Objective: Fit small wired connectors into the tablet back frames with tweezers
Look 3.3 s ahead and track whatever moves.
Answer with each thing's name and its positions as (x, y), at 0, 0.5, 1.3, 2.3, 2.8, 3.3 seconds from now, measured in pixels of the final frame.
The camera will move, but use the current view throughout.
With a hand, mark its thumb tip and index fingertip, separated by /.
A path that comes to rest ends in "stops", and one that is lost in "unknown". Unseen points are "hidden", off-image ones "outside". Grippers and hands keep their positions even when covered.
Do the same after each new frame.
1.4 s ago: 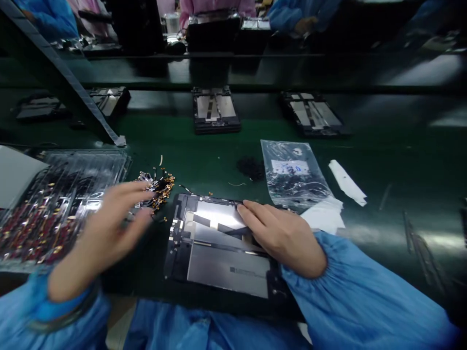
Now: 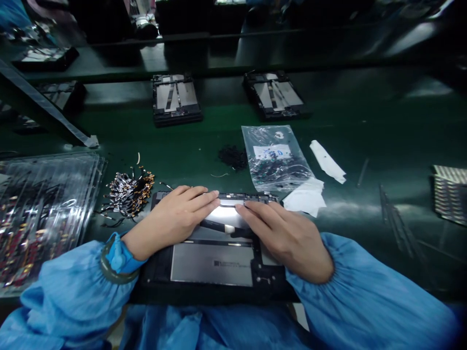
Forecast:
black tweezers: (228, 229) (265, 232) (305, 248) (304, 237) hidden hidden
black tablet frame with silver backing: (217, 248) (217, 248) (160, 213) hidden hidden (197, 94)
black tablet frame with silver backing: (176, 97) (176, 97) (176, 97) (176, 97) (176, 97) (62, 42)
black foam separator sheet: hidden hidden (240, 231) (226, 228) hidden hidden
left hand: (200, 210)/(219, 204) (206, 206)/(217, 197) (209, 243)/(198, 251) unknown
right hand: (257, 216)/(240, 207) (281, 220)/(268, 207) (270, 238)/(266, 247) (284, 230)/(261, 238) unknown

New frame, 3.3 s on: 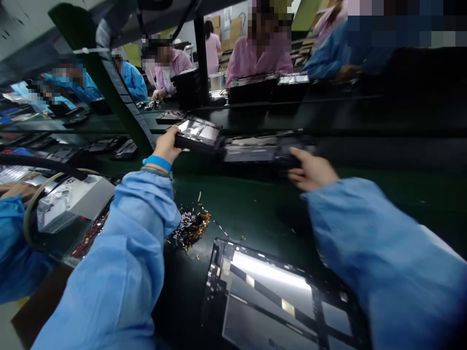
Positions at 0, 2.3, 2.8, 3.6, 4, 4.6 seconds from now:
black tweezers: hidden outside outside (329, 284) (316, 285) (293, 269)
black tablet frame with silver backing: (264, 152) (191, 146) stops
black tablet frame with silver backing: (198, 133) (272, 307) stops
thin black flex cable connector: hidden hidden hidden (237, 265) (226, 265) (226, 271)
right hand: (284, 146)/(296, 158) (402, 284)/(401, 279) (415, 288)/(411, 287) (299, 283)/(296, 276) (291, 280)/(288, 275) (286, 264)/(281, 266)

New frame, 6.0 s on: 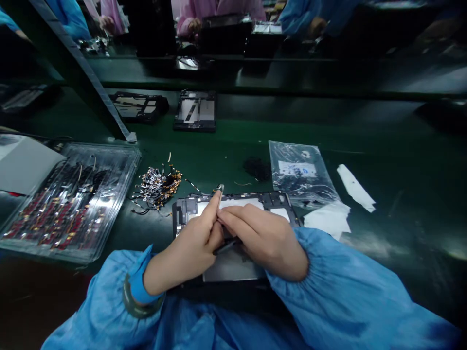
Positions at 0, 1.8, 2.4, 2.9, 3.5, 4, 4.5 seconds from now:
black tweezers: (228, 243) (340, 185) (235, 224) (235, 221) (245, 224) stops
thin black flex cable connector: (220, 209) (300, 190) hidden hidden (245, 204) stops
right hand: (228, 225)/(216, 217) (297, 176)/(298, 173) (247, 207)/(237, 199) (249, 205)/(237, 200) (274, 212)/(255, 207) (273, 209)/(256, 203) (271, 209)/(256, 203)

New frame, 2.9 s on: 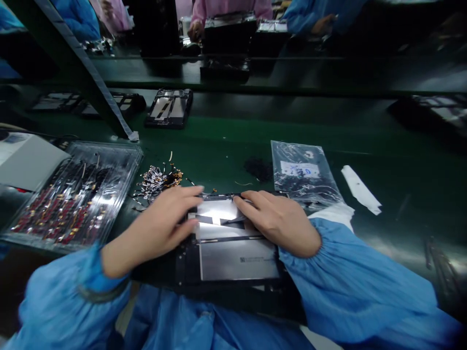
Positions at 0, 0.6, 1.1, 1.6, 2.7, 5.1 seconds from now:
black tweezers: (233, 221) (244, 223) (244, 224) (244, 224) (332, 259) (328, 266)
black tablet frame with silver backing: (233, 238) (233, 238) (233, 238) (233, 238) hidden (189, 186)
black foam separator sheet: hidden hidden hidden hidden (243, 253) (252, 267)
left hand: (186, 219)/(181, 213) (216, 209)/(235, 203) stops
right hand: (248, 204)/(237, 199) (273, 212)/(254, 206) (272, 209)/(256, 203) (270, 209)/(256, 202) (296, 249)/(280, 237) (292, 256)/(291, 258)

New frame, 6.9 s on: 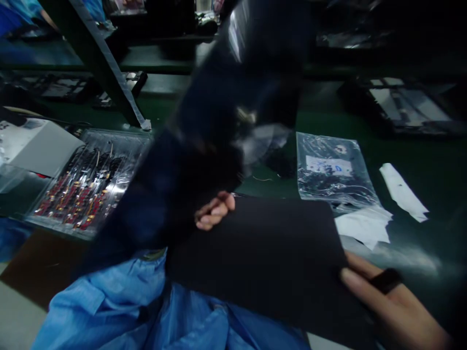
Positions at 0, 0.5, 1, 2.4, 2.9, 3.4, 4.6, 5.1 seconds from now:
black tweezers: (383, 282) (312, 190) (267, 131) (258, 224) (307, 244) (260, 276) (308, 298) (421, 233)
black tablet frame with silver backing: (208, 136) (198, 114) (186, 89) stops
thin black flex cable connector: hidden hidden hidden (218, 210) (254, 212) (248, 198) (189, 261) hidden
left hand: (226, 195)/(229, 210) (134, 180)/(133, 167) (117, 171)/(116, 169) (211, 229)/(215, 256) (249, 224)/(246, 248) (247, 234)/(245, 247) (191, 241)/(202, 244) unknown

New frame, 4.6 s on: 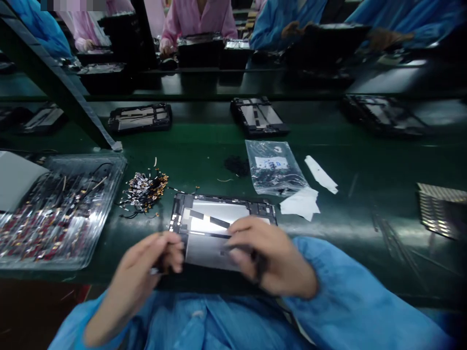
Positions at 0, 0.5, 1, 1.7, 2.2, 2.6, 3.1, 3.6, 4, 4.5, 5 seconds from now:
black tweezers: (257, 264) (327, 202) (316, 200) (271, 204) (244, 205) (242, 205) (242, 206) outside outside outside outside
thin black flex cable connector: (162, 261) hidden hidden (214, 192) (204, 190) (202, 191) (191, 191) outside outside outside outside
right hand: (238, 249)/(230, 245) (321, 190)/(306, 199) (293, 193)/(294, 191) (257, 201)/(255, 206) (238, 198)/(234, 206) (235, 198)/(232, 207) (239, 197)/(237, 205) outside outside outside outside

